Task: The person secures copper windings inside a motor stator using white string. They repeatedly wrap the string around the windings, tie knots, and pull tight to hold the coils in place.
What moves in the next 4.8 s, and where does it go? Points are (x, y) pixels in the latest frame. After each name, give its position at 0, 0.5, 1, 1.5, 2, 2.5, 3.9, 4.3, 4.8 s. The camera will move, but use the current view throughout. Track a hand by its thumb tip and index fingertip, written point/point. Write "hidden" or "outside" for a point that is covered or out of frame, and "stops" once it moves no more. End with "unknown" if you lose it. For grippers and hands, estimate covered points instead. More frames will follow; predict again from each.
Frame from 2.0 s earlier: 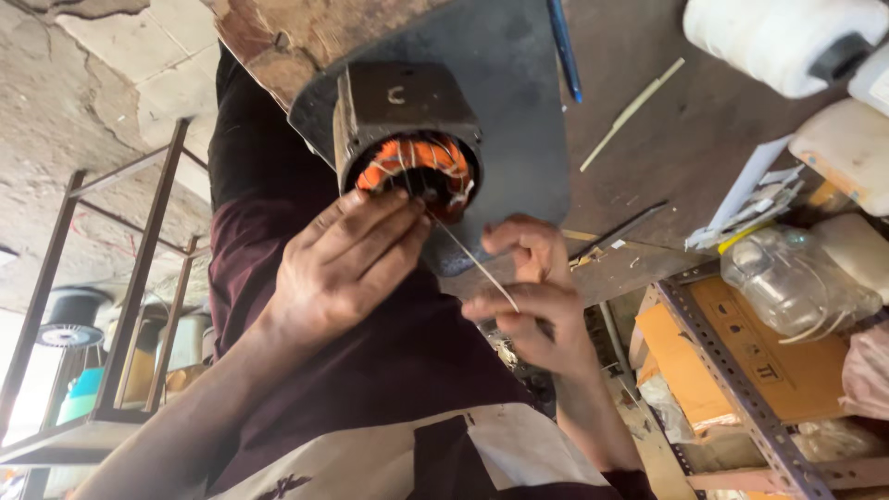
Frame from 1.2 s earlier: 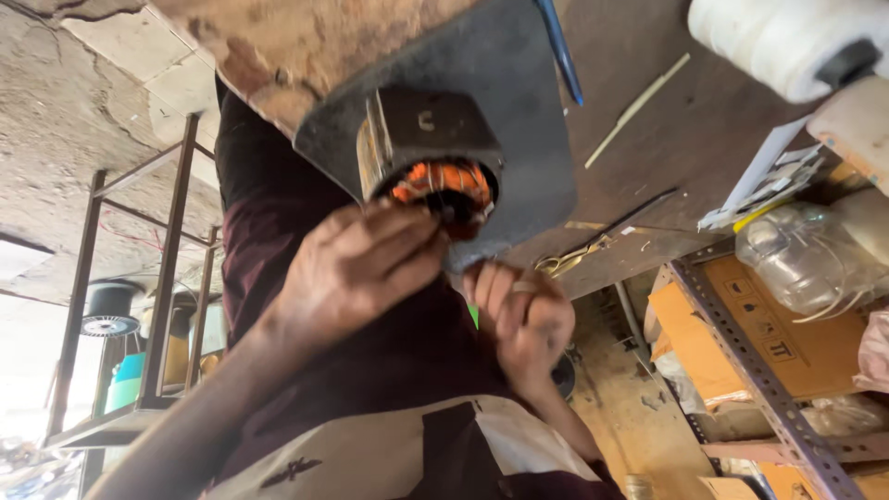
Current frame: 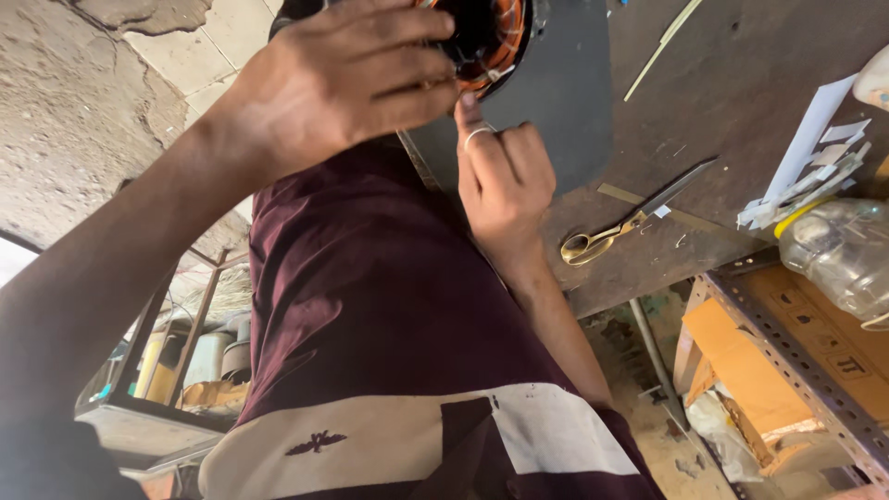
motor stator with copper windings: (479, 31) (470, 42) (458, 37) (455, 33) (495, 67) stops
white string: (476, 132) (466, 119) (431, 154) (476, 180) (570, 305) (508, 293) (496, 167) (496, 154) (495, 238)
thin copper wire needle: hidden hidden hidden hidden hidden hidden (519, 182) (508, 202) (506, 228)
left hand: (410, 97)/(439, 89) (405, 96)/(429, 84) (408, 110)/(416, 110) (435, 154)/(465, 142) (526, 204)/(539, 194) (424, 230)/(442, 226) (455, 202)/(468, 198) (493, 207)/(489, 194) (522, 185)/(520, 174)
right hand: (463, 113)/(469, 132) (481, 140)/(477, 109) (426, 177)/(433, 127) (472, 209)/(484, 179) (634, 432)/(627, 425) (605, 360)/(620, 364) (514, 189)/(540, 201) (502, 200)/(521, 217) (503, 311)/(515, 320)

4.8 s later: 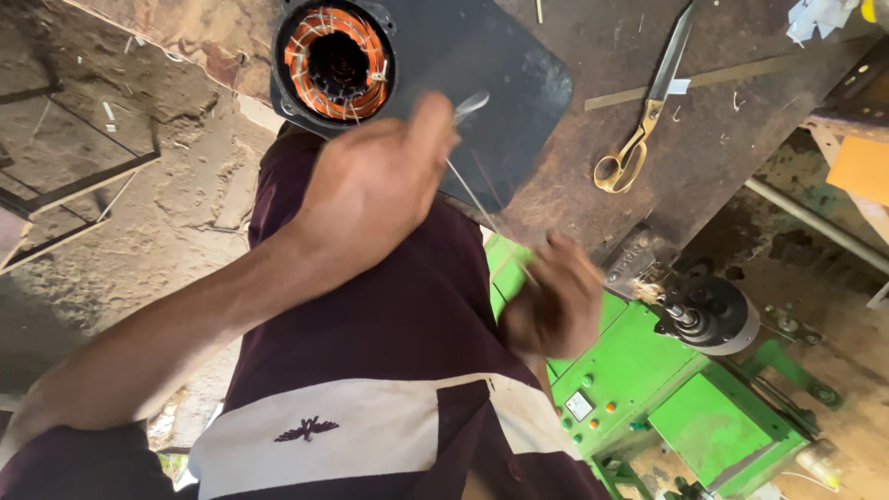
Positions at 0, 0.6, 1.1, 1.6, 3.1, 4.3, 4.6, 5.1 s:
white string: (468, 192) (502, 164) (498, 164) (500, 166) (474, 185) outside outside (456, 2)
thin copper wire needle: (486, 181) (532, 157) (513, 165) (518, 171) (500, 171) hidden hidden hidden
left hand: (452, 132)/(435, 124) (476, 149)/(476, 115) (476, 151)/(482, 129) (468, 174)/(473, 133) (467, 145)/(436, 119) (497, 0)/outside outside (519, 8)/outside
right hand: (534, 254)/(545, 255) (583, 212)/(580, 209) (547, 204)/(550, 208) (553, 207)/(555, 210) (534, 234)/(538, 222) (525, 159)/(502, 166) (521, 166)/(507, 156) (510, 169)/(515, 151)

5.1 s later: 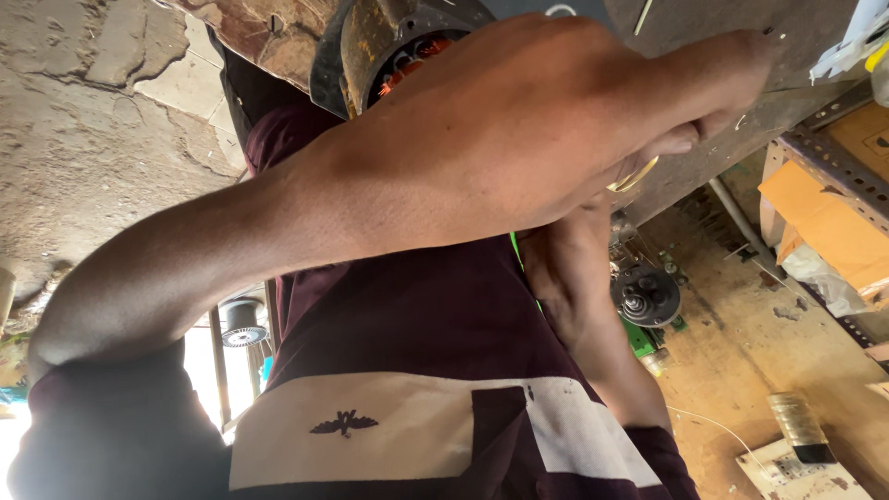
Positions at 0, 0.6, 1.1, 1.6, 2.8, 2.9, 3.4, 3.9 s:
white string: (560, 10) (531, 26) (531, 87) (531, 132) hidden hidden hidden (518, 205)
left hand: (665, 134)/(712, 87) (658, 161)/(721, 106) (650, 129)/(647, 106) unknown
right hand: (541, 174)/(547, 150) (516, 205)/(520, 211) (464, 160)/(463, 149) (544, 150)/(526, 144) (531, 162)/(520, 159) (521, 163)/(515, 155) (505, 165)/(502, 162) (486, 196)/(497, 196)

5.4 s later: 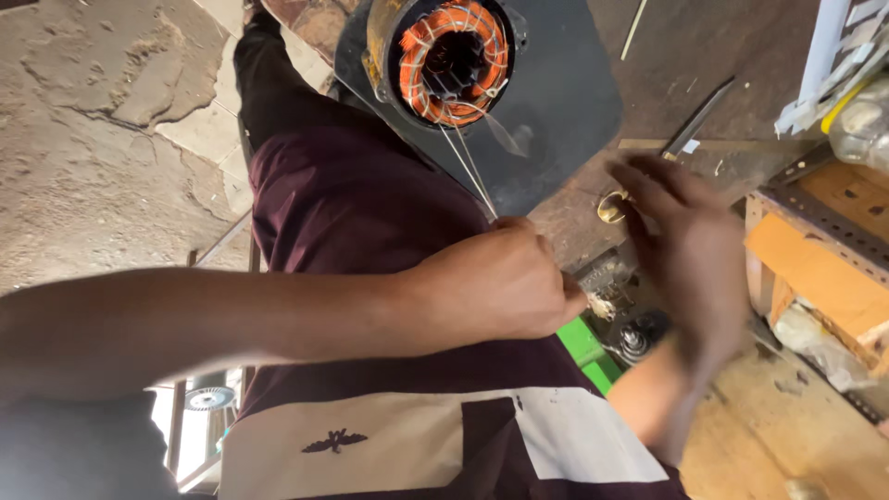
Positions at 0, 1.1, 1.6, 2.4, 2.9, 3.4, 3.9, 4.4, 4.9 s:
motor stator with copper windings: (444, 58) (461, 70) (464, 73) (434, 60) (421, 58) (422, 72) (434, 63) (445, 60) (465, 63)
white string: (469, 169) (447, 131) (436, 128) (528, 124) (459, 149) (474, 138) (486, 145) (472, 142) (527, 102)
left hand: (531, 292)/(530, 281) (403, 120)/(438, 106) (400, 99)/(444, 93) (409, 119)/(426, 115) (387, 146)/(413, 135) (393, 160)/(416, 152) (414, 147)/(435, 138) (417, 123)/(452, 114) (422, 126)/(461, 106)
right hand: (638, 204)/(624, 174) (440, 171)/(433, 135) (451, 122)/(484, 91) (629, 208)/(632, 197) (474, 160)/(463, 169) (585, 148)/(531, 200) (601, 156)/(546, 208) (560, 156)/(513, 184) (506, 98)/(504, 80)

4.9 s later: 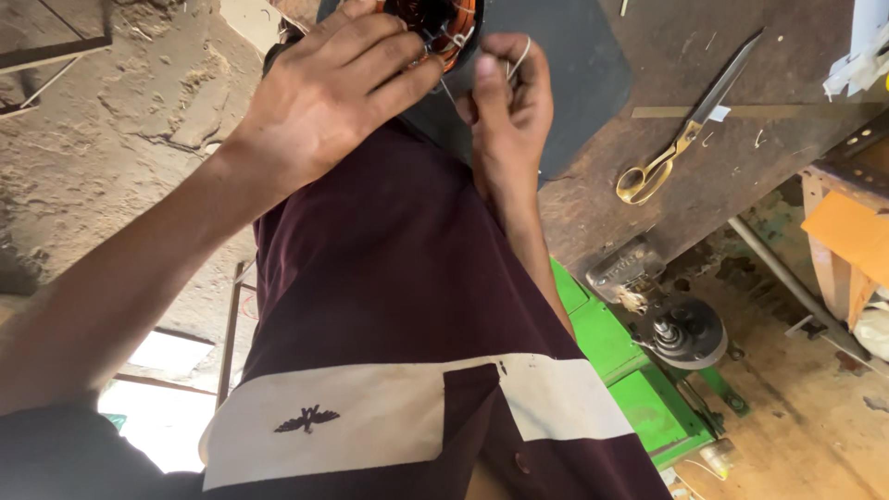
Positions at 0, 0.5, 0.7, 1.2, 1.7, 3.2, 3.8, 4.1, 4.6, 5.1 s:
motor stator with copper windings: (431, 19) (414, 30) (422, 23) (425, 16) (432, 25) (430, 39) (421, 36) (425, 41) (427, 39) (385, 23)
white string: (511, 64) (500, 60) (503, 54) (459, 57) (463, 94) (446, 98) (439, 99) (451, 113) (429, 123) (511, 165)
left hand: (391, 91)/(427, 63) (397, 92)/(431, 69) (397, 88)/(430, 61) (414, 68)/(427, 47) (420, 63)/(426, 41) (392, 103)/(407, 81) (386, 99)/(395, 79) (393, 98)/(407, 69) (401, 85)/(415, 58) (443, 117)/(475, 90)
right hand: (486, 61)/(486, 44) (457, 69)/(480, 59) (458, 69)/(481, 59) (464, 68)/(462, 62) (448, 100)/(453, 91) (455, 118)/(450, 88) (450, 126)/(446, 90) (445, 130)/(442, 82) (426, 142)/(424, 89) (490, 161)/(499, 128)

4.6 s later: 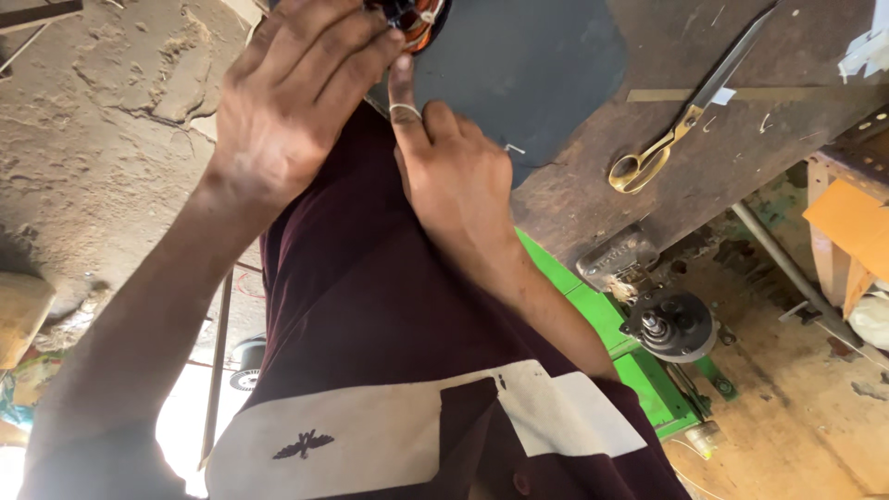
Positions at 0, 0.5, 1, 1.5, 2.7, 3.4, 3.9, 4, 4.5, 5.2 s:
motor stator with copper windings: (406, 11) outside outside stops
white string: (404, 108) (488, 160) (608, 220) (581, 206) (526, 198) (602, 135) (556, 65) (549, 60) hidden hidden
thin copper wire needle: hidden hidden hidden hidden (451, 89) (461, 120) (468, 142) (470, 138) hidden hidden
left hand: (367, 69)/(380, 39) (412, 108)/(445, 79) (496, 136)/(500, 130) (492, 160)/(497, 151) (481, 171)/(508, 156) (536, 145)/(549, 133) outside outside outside outside
right hand: (403, 129)/(397, 71) (467, 155)/(473, 120) (706, 301)/(710, 296) (656, 263)/(662, 255) (528, 175)/(517, 160) (660, 217)/(648, 205) (558, 141)/(549, 132) (550, 120)/(540, 117) (551, 80)/(538, 87) (488, 120)/(496, 105)

